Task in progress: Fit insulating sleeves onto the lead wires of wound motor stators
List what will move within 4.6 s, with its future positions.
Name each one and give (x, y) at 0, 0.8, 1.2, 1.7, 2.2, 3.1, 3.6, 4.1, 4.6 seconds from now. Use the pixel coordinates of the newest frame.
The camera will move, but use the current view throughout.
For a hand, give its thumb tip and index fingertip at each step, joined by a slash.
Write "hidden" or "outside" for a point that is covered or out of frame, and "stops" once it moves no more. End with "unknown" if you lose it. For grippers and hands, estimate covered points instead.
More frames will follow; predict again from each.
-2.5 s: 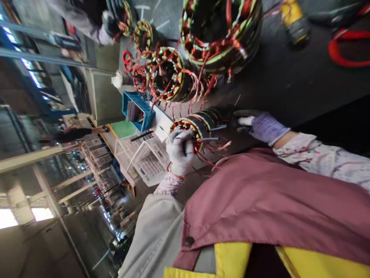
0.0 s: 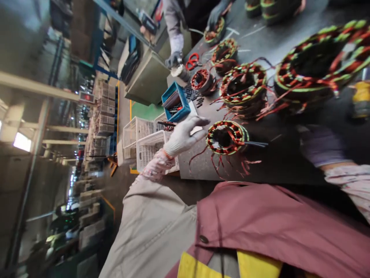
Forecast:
small wound stator: (226, 137) (223, 141) (225, 138) (226, 138) (222, 139) (229, 137) (228, 137) (219, 138) (209, 134)
left hand: (205, 133)/(209, 125) (224, 128)/(226, 119) (226, 133)/(224, 131) unknown
right hand: (295, 134)/(291, 127) (240, 154)/(228, 142) (237, 146)/(229, 139) (234, 149)/(230, 139) (256, 148)/(251, 126) (230, 144)/(256, 151) (242, 144)/(254, 145) (202, 128)/(208, 126) (235, 138)/(237, 130)

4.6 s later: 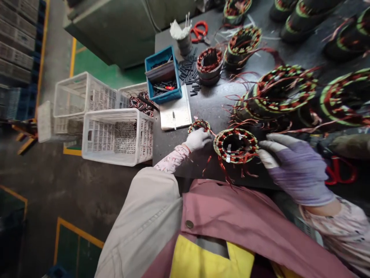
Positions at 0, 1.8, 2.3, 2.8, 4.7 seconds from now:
small wound stator: (236, 146) (241, 147) (233, 144) (206, 130) (206, 121)
left hand: (210, 139)/(209, 137) (256, 174)/(245, 172) (249, 165)/(241, 155) (224, 146)/(224, 142) (236, 141)/(231, 142)
right hand: (255, 148)/(257, 139) (242, 156)/(236, 148) (244, 135)/(233, 129) (280, 148)/(271, 128) (235, 157)/(237, 145)

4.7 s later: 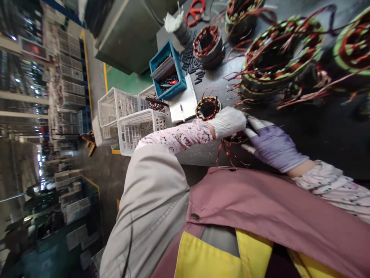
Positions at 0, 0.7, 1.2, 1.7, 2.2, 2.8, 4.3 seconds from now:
small wound stator: (237, 130) (238, 127) (237, 129) (236, 128) (230, 119) (204, 104) (204, 106)
small wound stator: hidden hidden hidden hidden hidden (230, 127) (244, 135)
left hand: (242, 124)/(238, 126) (235, 137)/(234, 135) (248, 135)/(246, 137) (242, 127)/(239, 125) (243, 136)/(247, 131) (214, 117)/(215, 113) (248, 132)/(244, 134)
right hand: (242, 142)/(244, 129) (243, 138)/(242, 129) (256, 140)/(251, 128) (232, 99)/(231, 109) (259, 112)/(247, 110) (234, 125)/(234, 121) (248, 146)/(249, 137)

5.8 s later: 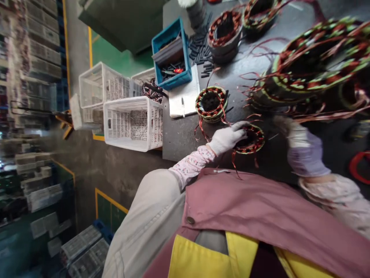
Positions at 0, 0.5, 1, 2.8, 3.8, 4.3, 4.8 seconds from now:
small wound stator: (249, 138) (248, 139) (233, 130) (208, 98) stops
small wound stator: hidden hidden (222, 144) (251, 146) (253, 141) (253, 142) (243, 141)
left hand: (246, 136)/(249, 134) (241, 138)/(242, 134) (218, 144)/(221, 142) (255, 136)/(246, 145) (242, 149)/(242, 149) (247, 140)/(244, 143) (240, 136)/(245, 138)

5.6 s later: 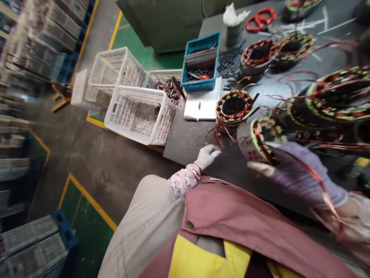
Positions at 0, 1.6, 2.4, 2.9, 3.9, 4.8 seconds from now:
small wound stator: (261, 142) (241, 93) stops
stack of medium wound stators: (332, 100) (325, 121) (302, 129) (304, 123) (299, 153) (311, 148)
left hand: (221, 152)/(221, 152) (337, 125)/(319, 123) (329, 122)/(309, 118) (312, 127)/(297, 122) (326, 155)/(302, 154) (344, 165)/(319, 153)

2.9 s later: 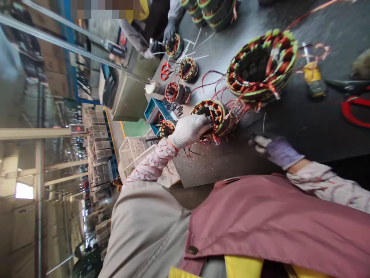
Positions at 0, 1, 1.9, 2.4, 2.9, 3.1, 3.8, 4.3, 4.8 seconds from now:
stack of medium wound stators: (212, 120) (226, 137) (230, 128) (232, 126) (228, 128) (228, 128) (231, 127) stops
thin dark insulating sleeve: hidden hidden hidden (253, 139) (265, 134) (264, 134) (266, 132) stops
left hand: (209, 124)/(207, 122) (230, 134)/(227, 139) (238, 135)/(233, 130) (238, 136)/(235, 130) (238, 135)/(233, 130) (238, 135)/(232, 130) (237, 136)/(235, 131) (238, 136)/(236, 130) (238, 136)/(234, 133)
right hand: (253, 135)/(252, 139) (242, 142)/(257, 146) (263, 143)/(261, 134) (251, 145)/(251, 132) (269, 152)/(259, 135) (266, 143)/(265, 129) (267, 145)/(261, 123) (265, 149)/(261, 141) (263, 146)/(264, 143)

